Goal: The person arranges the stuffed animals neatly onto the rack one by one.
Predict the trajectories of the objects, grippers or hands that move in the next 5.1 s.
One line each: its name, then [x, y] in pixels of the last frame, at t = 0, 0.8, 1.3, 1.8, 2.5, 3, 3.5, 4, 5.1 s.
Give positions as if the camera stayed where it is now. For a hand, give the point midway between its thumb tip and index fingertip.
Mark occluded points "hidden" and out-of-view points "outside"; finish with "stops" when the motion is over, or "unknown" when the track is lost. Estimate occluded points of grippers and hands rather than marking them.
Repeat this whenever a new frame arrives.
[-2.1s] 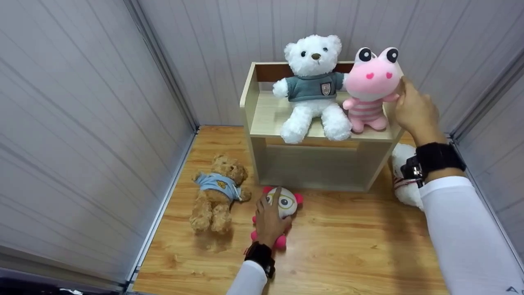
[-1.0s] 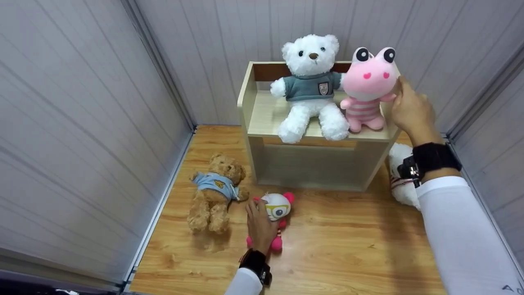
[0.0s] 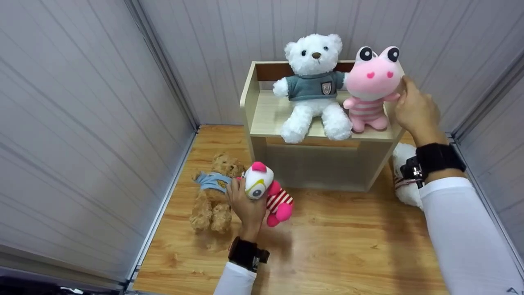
pink and white panda plush with yellow glasses: [267, 191] [259, 159] [261, 127] [265, 107] [265, 99] [269, 100] [274, 97] stops
left hand: [257, 180] [242, 151] [246, 119] [250, 105] [254, 104] [259, 103] [261, 100] [265, 97] [268, 99]

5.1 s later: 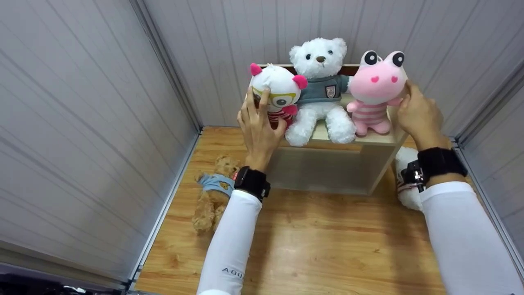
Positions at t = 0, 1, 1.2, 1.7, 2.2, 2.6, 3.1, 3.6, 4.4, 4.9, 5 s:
left hand: [273, 102] [271, 103] [271, 104] [267, 112] [250, 132] [227, 147] [217, 171] [213, 190] [212, 195] stops

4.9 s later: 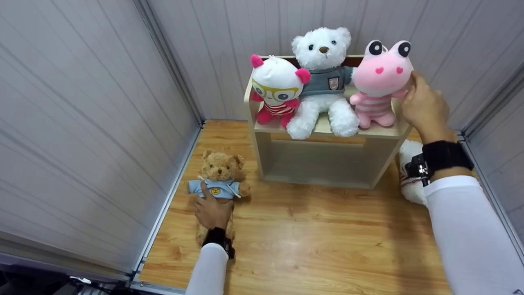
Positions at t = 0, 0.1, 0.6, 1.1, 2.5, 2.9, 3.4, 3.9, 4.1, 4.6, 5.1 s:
brown teddy bear in light blue hoodie: [218, 192] [217, 192] [217, 194] [219, 195] [242, 199] [255, 198] [270, 192] [282, 191] [284, 193] [284, 189] [286, 186]
left hand: [215, 189] [215, 189] [216, 188] [219, 189] [241, 193] [251, 189] [268, 184] [266, 183] [261, 185] [258, 183] [258, 178]

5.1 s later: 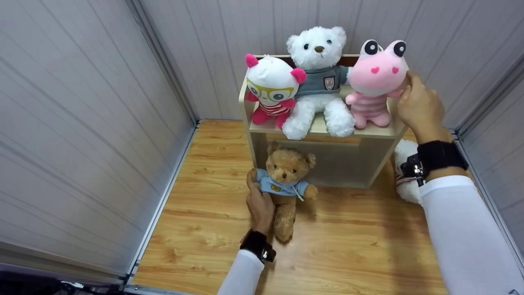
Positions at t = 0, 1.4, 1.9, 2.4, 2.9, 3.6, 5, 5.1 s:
brown teddy bear in light blue hoodie: [282, 188] [290, 167] [290, 164] [290, 160] [288, 156] stops
left hand: [254, 178] [262, 161] [264, 159] [262, 156] [266, 153] [277, 159] [278, 152] [278, 153]

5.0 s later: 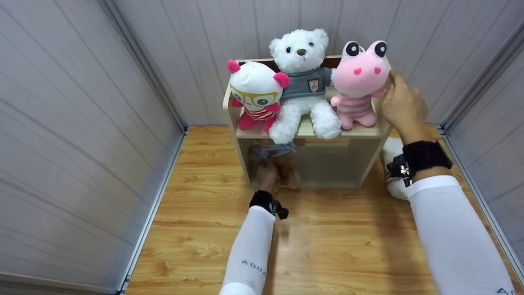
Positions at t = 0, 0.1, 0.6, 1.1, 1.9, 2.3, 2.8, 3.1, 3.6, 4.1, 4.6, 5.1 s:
left hand: [268, 156] [268, 157] [271, 159] [256, 156] [227, 104] [226, 96] [226, 93] stops

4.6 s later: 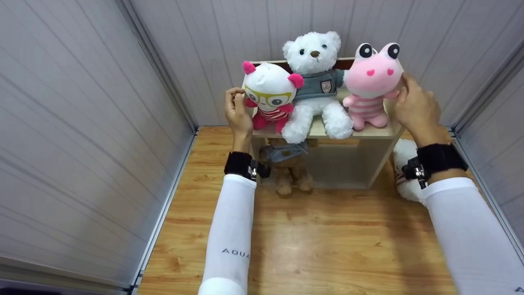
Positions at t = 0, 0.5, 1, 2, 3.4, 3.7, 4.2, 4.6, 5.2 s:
white teddy bear in red striped sweater: [404, 172] [404, 172] [404, 172] [414, 180] [410, 193] [411, 193] [414, 195] [418, 201] [384, 208]
right hand: [402, 75] [407, 82] [429, 150] [410, 192] [404, 211] [406, 213] [409, 214] [411, 216] [396, 213]

